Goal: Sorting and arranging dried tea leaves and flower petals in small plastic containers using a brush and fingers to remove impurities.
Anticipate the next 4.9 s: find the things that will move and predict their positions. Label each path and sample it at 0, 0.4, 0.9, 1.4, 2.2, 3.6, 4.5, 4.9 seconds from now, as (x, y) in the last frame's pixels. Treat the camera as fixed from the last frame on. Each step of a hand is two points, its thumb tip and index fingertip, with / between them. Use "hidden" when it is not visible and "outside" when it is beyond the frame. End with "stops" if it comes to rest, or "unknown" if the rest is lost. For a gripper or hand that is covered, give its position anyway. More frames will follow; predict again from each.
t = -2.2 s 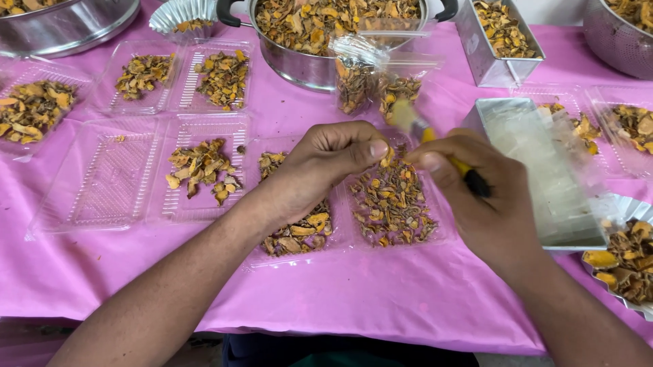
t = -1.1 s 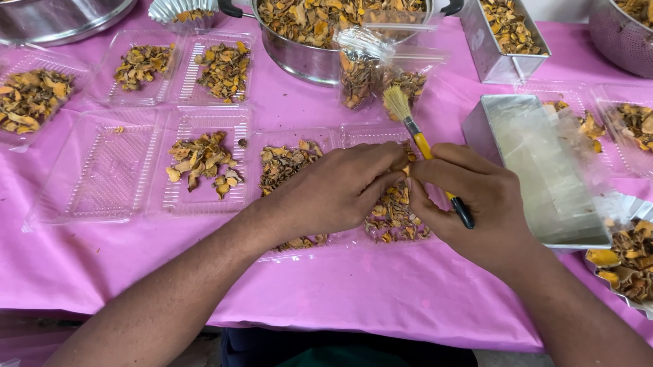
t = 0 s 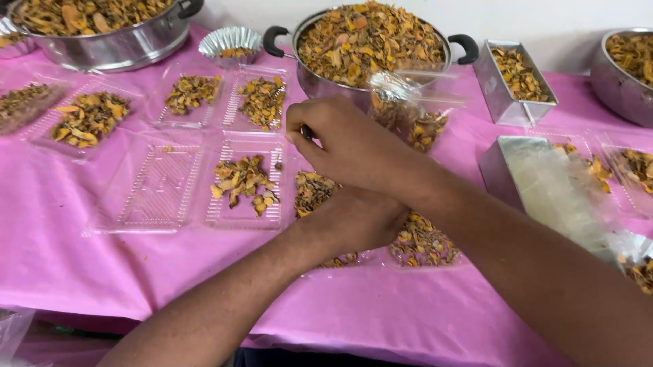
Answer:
yellow-handled paintbrush: (305, 131) (422, 104) (452, 192) (430, 199) (447, 200) (483, 201) (451, 160) (451, 180)
small round dried orange slice: hidden hidden hidden hidden (419, 213) (398, 160) (420, 176) (429, 179)
left hand: (404, 219)/(396, 218) (385, 215)/(386, 207) (413, 239)/(402, 240) (390, 230)/(403, 228) (409, 212)/(411, 220) (390, 162)/(396, 166) (405, 178)/(412, 180) (419, 180)/(419, 189)
right hand: (297, 137)/(294, 141) (404, 110)/(389, 103) (458, 235)/(438, 241) (413, 239)/(406, 242) (427, 219)/(420, 221) (500, 189)/(464, 191) (426, 189)/(430, 164) (433, 185)/(433, 187)

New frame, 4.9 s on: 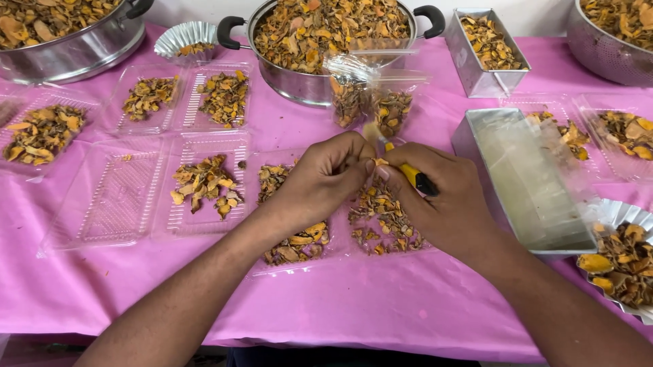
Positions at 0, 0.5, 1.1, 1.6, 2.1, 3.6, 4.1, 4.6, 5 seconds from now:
yellow-handled paintbrush: (402, 163) (411, 170) (410, 190) (420, 174) (425, 162) (418, 161) (420, 159) (435, 144) (418, 169)
small round dried orange slice: (380, 163) (374, 164) (347, 143) (339, 132) hidden hidden hidden hidden hidden
small dried yellow-orange chip: hidden hidden hidden hidden hidden (377, 180) (376, 180) (356, 153) (349, 144)
left hand: (372, 165)/(370, 175) (364, 168)/(361, 173) (347, 150)/(350, 155) (336, 134)/(328, 149) (228, 164)/(205, 172) (363, 182)/(366, 189) (367, 183)/(365, 195) (347, 159)/(350, 164) (341, 154)/(342, 158)
right hand: (384, 170)/(385, 172) (385, 166)/(376, 159) (407, 198)/(392, 181) (409, 175)/(394, 178) (425, 204)/(385, 179) (385, 176)/(387, 180) (388, 171)/(388, 178) (454, 154)/(426, 134) (443, 179)/(409, 157)

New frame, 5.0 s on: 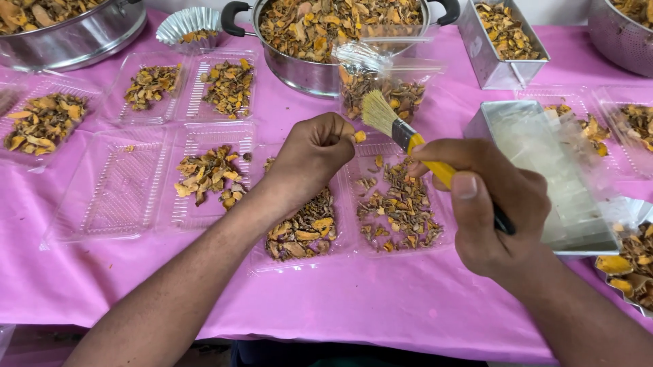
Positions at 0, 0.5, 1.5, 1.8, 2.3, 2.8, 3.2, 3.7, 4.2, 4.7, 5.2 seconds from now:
yellow-handled paintbrush: (437, 163) (426, 178) (426, 162) (434, 182) (441, 139) (446, 153) (433, 163) (429, 168) (419, 148) (411, 150) (474, 156)
small dried yellow-orange chip: (359, 136) (358, 136) (388, 161) (354, 136) hidden hidden hidden hidden hidden hidden hidden
thin dried brownish slice: hidden hidden hidden hidden hidden hidden hidden hidden (393, 172) (390, 173) (373, 153)
left hand: (351, 145)/(352, 150) (351, 146)/(354, 151) (377, 176)/(381, 176) (352, 146)/(357, 152) (322, 137)/(327, 137) (230, 149)/(207, 145) (231, 136)/(235, 128) (308, 127)/(308, 143) (386, 181)/(390, 192) (384, 181)/(384, 188) (365, 169)/(363, 168)
right hand: (464, 174)/(427, 150) (433, 172)/(408, 174) (405, 159)/(402, 161) (433, 192)/(412, 176) (431, 158)/(409, 160) (451, 193)/(424, 193) (439, 215)/(430, 217) (429, 211)/(429, 220) (408, 179)/(398, 173) (414, 191)/(392, 175) (516, 130)/(463, 131)

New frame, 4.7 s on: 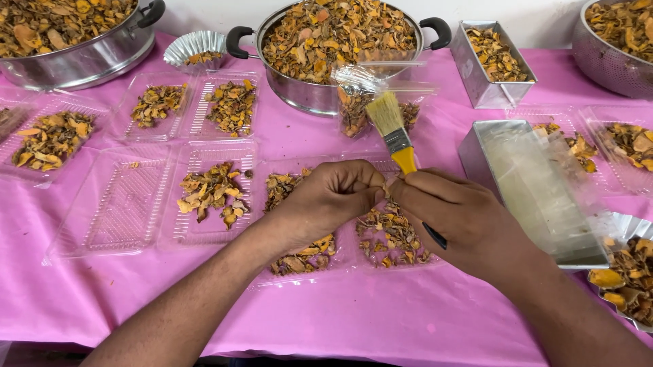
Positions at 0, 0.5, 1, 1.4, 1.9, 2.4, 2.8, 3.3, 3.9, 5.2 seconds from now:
yellow-handled paintbrush: (408, 168) (467, 174) (463, 179) (468, 195) (435, 204) (456, 158) (421, 173) (436, 164) (418, 172) (456, 191)
thin dried brownish slice: (388, 190) (372, 170) (371, 169) (367, 164) (356, 154) (377, 172) (389, 189) (390, 185) (383, 193) (359, 159)
left hand: (382, 197)/(382, 205) (364, 186)/(362, 185) (362, 185)/(360, 185) (368, 174)/(361, 181) (362, 167)/(366, 170) (369, 179)/(371, 184) (384, 198)/(377, 207) (378, 193)/(391, 193) (377, 197)/(388, 199) (353, 170)/(353, 177)
right hand: (412, 207)/(390, 192) (504, 151)/(456, 151) (494, 162)/(453, 170) (497, 162)/(447, 180) (456, 194)/(423, 191) (464, 162)/(436, 152) (394, 187)/(389, 181) (426, 197)/(402, 181) (398, 202)/(390, 195) (478, 190)/(435, 176)

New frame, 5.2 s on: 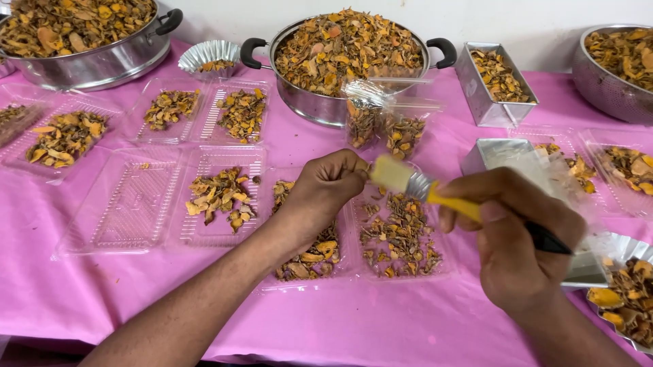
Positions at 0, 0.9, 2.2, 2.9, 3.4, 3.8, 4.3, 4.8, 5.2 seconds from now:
yellow-handled paintbrush: (464, 206) (453, 167) (437, 178) (433, 187) (433, 217) (445, 242) (447, 192) (434, 173) (428, 183)
small dried orange flake: hidden hidden (392, 173) (386, 184) (358, 158) (366, 167) (377, 179) (402, 187) (400, 189)
left hand: (362, 181)/(362, 188) (225, 184)/(228, 176) (388, 183)/(399, 185) (376, 194)/(380, 196) (365, 172)/(355, 178) (361, 179)/(347, 181) (372, 189)/(365, 193) (392, 193)/(394, 202) (388, 208)/(386, 213)
right hand: (486, 205)/(444, 190) (431, 191)/(407, 182) (393, 188)/(394, 191) (396, 208)/(388, 201) (461, 247)/(413, 210) (460, 248)/(422, 234) (446, 214)/(423, 196) (407, 194)/(408, 191) (405, 197)/(404, 201)

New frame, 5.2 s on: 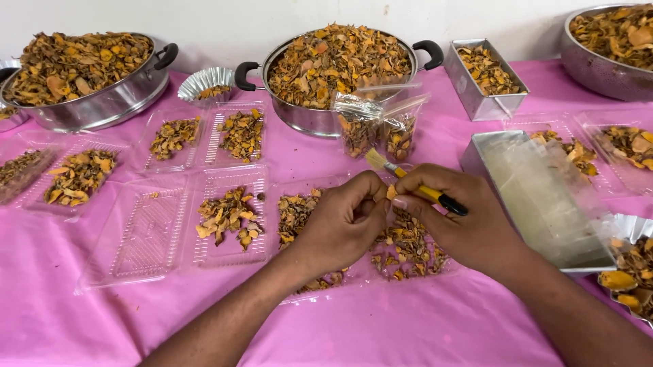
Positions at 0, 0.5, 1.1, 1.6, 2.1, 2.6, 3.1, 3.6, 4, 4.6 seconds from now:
yellow-handled paintbrush: (416, 183) (424, 198) (444, 207) (437, 227) (443, 178) (427, 200) (409, 206) (398, 216) (420, 204) (423, 194)
small dried orange flake: (391, 192) (385, 191) (367, 170) (349, 161) hidden hidden hidden hidden hidden hidden
left hand: (382, 211)/(380, 216) (380, 211)/(369, 213) (360, 184)/(352, 192) (346, 168)/(336, 185) (212, 212)/(215, 222) (326, 204)/(330, 196) (351, 213)/(352, 209) (369, 219)/(365, 227) (386, 224)/(387, 235) (383, 220)/(392, 224)
right hand: (396, 199)/(395, 203) (398, 198)/(388, 199) (444, 207)/(432, 192) (426, 224)/(415, 215) (453, 221)/(402, 195) (425, 247)/(393, 232) (404, 253)/(409, 259) (392, 258)/(392, 267) (401, 231)/(398, 233) (397, 225)/(396, 220)

